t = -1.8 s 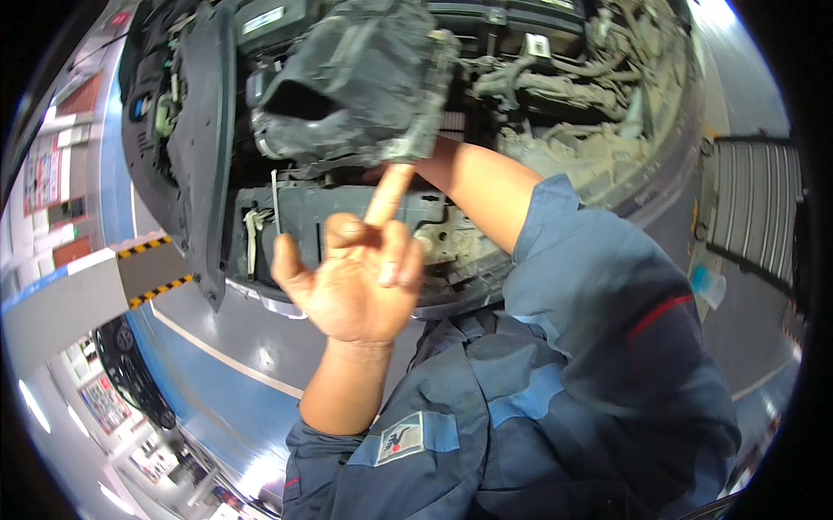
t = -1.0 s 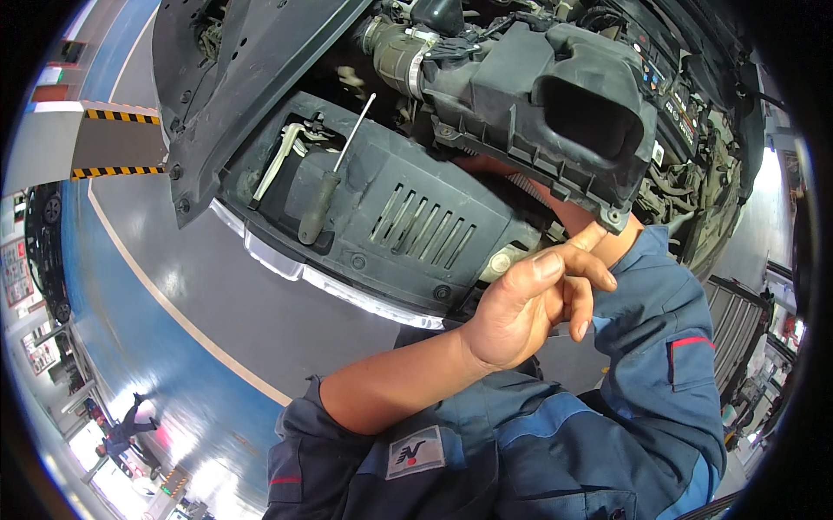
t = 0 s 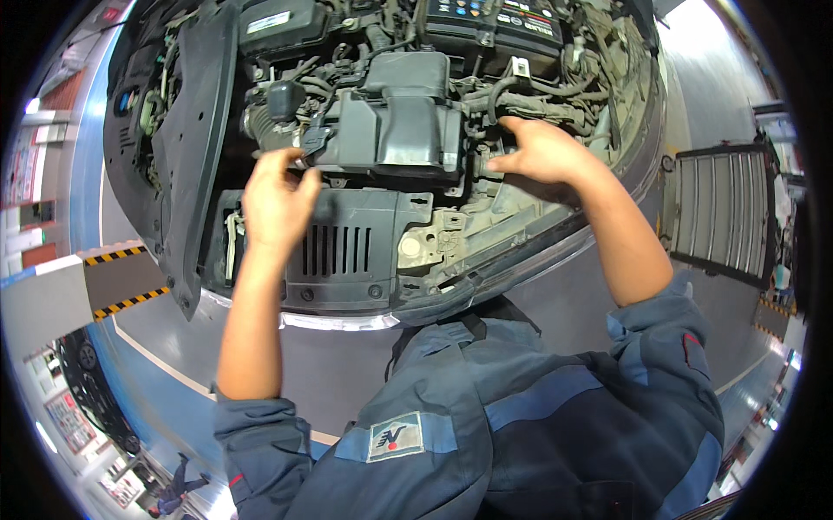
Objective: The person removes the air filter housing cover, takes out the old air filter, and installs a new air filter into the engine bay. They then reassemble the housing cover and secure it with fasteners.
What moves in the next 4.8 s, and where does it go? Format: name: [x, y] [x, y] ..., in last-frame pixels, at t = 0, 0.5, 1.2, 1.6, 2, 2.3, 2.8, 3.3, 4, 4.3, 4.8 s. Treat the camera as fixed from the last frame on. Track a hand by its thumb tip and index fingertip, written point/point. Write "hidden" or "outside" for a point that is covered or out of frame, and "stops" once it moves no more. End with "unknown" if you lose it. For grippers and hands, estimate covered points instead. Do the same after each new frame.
left hand: [318, 176]/[308, 154] [300, 176]/[318, 100] [301, 181]/[326, 113] [306, 181]/[315, 128] [307, 185]/[317, 132] [305, 188]/[317, 134] [314, 176]/[327, 125] [318, 174]/[334, 125] [325, 161]/[340, 129] [329, 148]/[339, 133] [328, 181]/[337, 135]
right hand: [493, 166]/[506, 119] [466, 184]/[474, 112] [463, 177]/[459, 103] [461, 181]/[457, 111] [463, 180]/[459, 116] [465, 178]/[459, 119] [443, 95]/[458, 69] [436, 75]/[448, 63] [413, 85]/[446, 57] [420, 93]/[449, 63] [415, 99]/[441, 67]

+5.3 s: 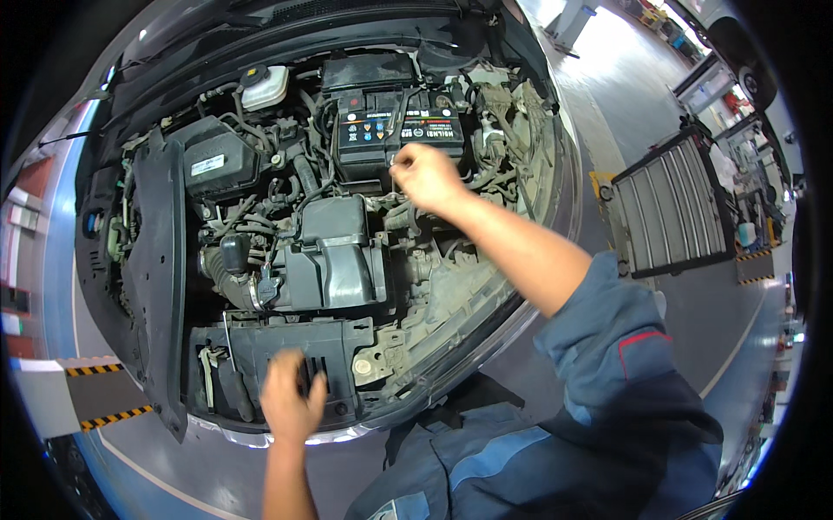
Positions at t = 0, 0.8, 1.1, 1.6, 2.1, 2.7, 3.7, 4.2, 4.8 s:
small metal screw: hidden [391, 116] [388, 225] [377, 234] [378, 234] [375, 232] [375, 233] hidden hidden
left hand: [319, 380]/[300, 356] [320, 399]/[297, 393] stops
right hand: [392, 170]/[397, 164] [397, 116]/[399, 114] [385, 218]/[386, 216] [377, 231]/[380, 228] [379, 235]/[381, 230] [378, 235]/[383, 228] [392, 230]/[387, 227] [376, 185]/[374, 180] [385, 123]/[391, 114]

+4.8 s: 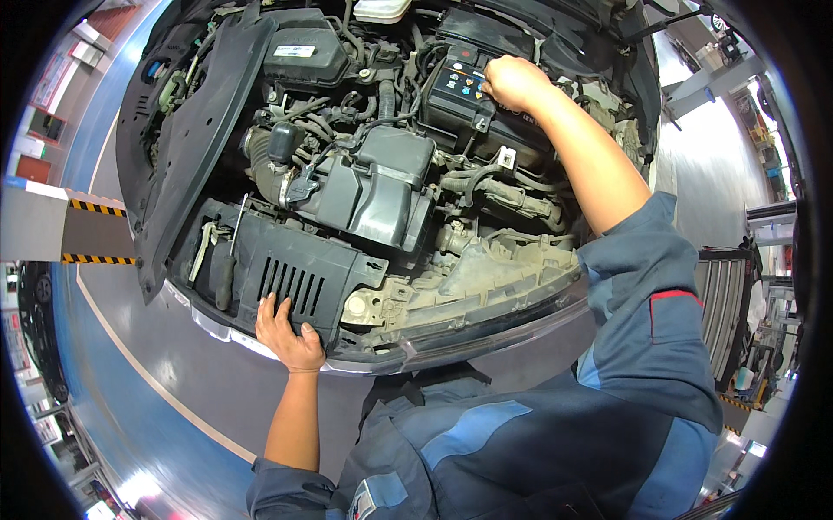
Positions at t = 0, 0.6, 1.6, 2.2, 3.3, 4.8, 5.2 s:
small metal screw: [484, 88] [399, 283] [382, 314] [435, 258] [431, 255] hidden hidden
small metal screw: hidden hidden [358, 318] [284, 346] [258, 331] [347, 162] [344, 162]
left hand: [309, 320]/[285, 299] [337, 321]/[322, 299] [352, 319]/[361, 328] [279, 340]/[287, 352] [259, 338]/[257, 317] [340, 164]/[347, 159] [329, 163]/[339, 157]
right hand: [487, 89]/[495, 83] [403, 279]/[404, 273] [386, 318]/[393, 310] [431, 260]/[441, 258] [427, 253]/[443, 265] [457, 292]/[481, 283] [458, 293]/[480, 282]

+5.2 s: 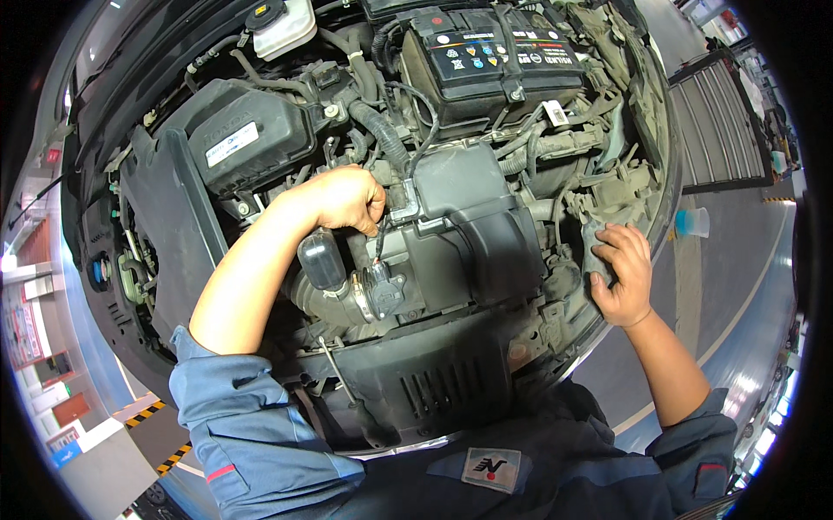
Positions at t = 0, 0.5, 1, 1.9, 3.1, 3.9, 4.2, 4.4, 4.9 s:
black-handled screwdriver: [357, 404] [357, 404] [357, 404] [357, 404] [357, 404] [357, 404] [372, 409] [499, 426] [577, 278]
left hand: [366, 233]/[369, 219] [364, 235]/[367, 225] [356, 226]/[365, 214] [348, 219]/[345, 211] [327, 214]/[321, 210] [361, 383]/[323, 381] [398, 412]/[366, 404] [496, 402]/[483, 380] [529, 276]/[513, 265]
right hand: [592, 274]/[601, 251] [591, 273]/[599, 251] [591, 272]/[599, 251] [583, 271]/[594, 251] [579, 267]/[588, 249] [583, 256]/[592, 241] [560, 322]/[562, 290] [540, 437]/[534, 417] [637, 309]/[639, 270]

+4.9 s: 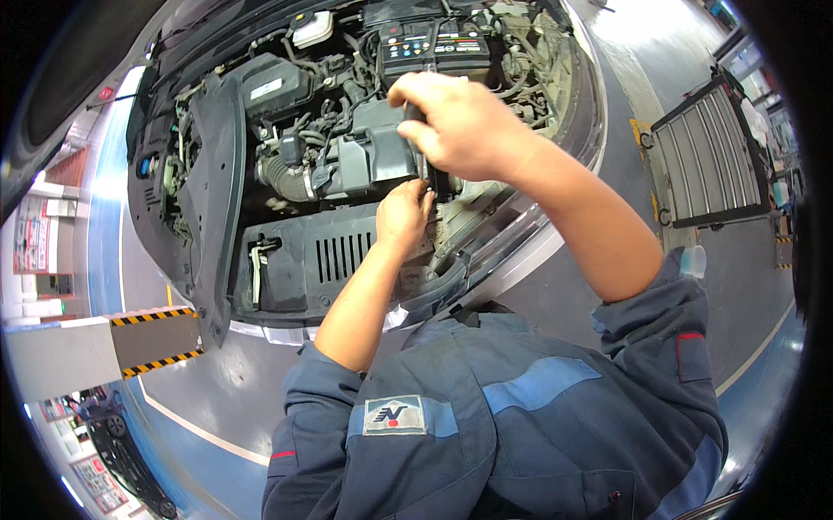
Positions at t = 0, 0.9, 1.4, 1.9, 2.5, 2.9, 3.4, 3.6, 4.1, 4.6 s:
black-handled screwdriver: [419, 153] [416, 168] [422, 176] [419, 179] [388, 141] [419, 150] [422, 143] [423, 152] [426, 162] [426, 162]
left hand: [431, 194]/[422, 187] [429, 187]/[419, 193] [430, 188]/[418, 191] [414, 184]/[408, 179] [422, 160]/[387, 118] [433, 156]/[428, 130] [423, 142]/[414, 129] [413, 146]/[399, 141] [428, 147]/[407, 143] [432, 152]/[405, 133]
right hand: [404, 126]/[400, 103] [425, 165]/[397, 144] [416, 148]/[413, 143] [406, 154]/[399, 127] [398, 156]/[405, 131] [417, 173]/[414, 156] [405, 171]/[415, 151] [401, 169]/[410, 147] [404, 173]/[407, 149] [406, 176]/[414, 159]

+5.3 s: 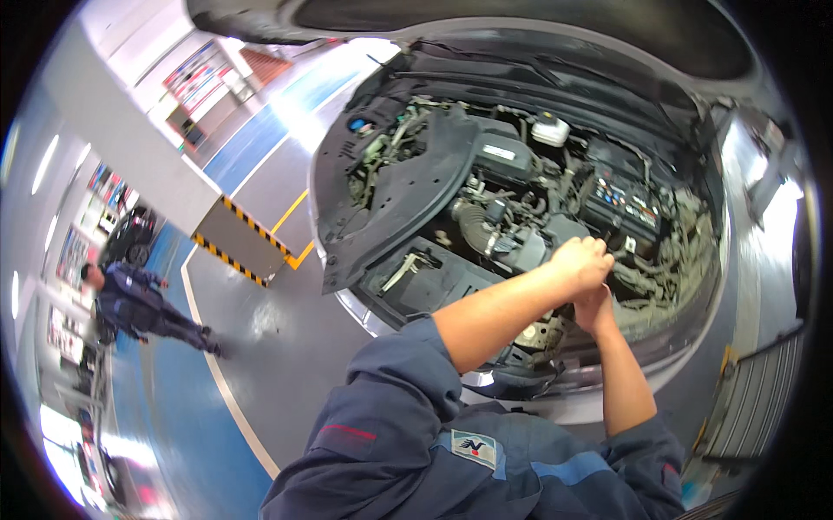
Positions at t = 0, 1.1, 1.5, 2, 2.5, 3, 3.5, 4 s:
left hand: [593, 290]/[599, 263] [596, 287]/[592, 273] [524, 341]/[525, 317] [516, 354]/[516, 328] [515, 354]/[517, 331] [507, 354]/[510, 335] stops
right hand: [573, 290]/[574, 283] [597, 267]/[600, 260] [597, 275]/[601, 260] [599, 269]/[607, 260] [598, 270]/[602, 261] [586, 276]/[595, 262] [583, 274]/[588, 260] [580, 273]/[587, 261]

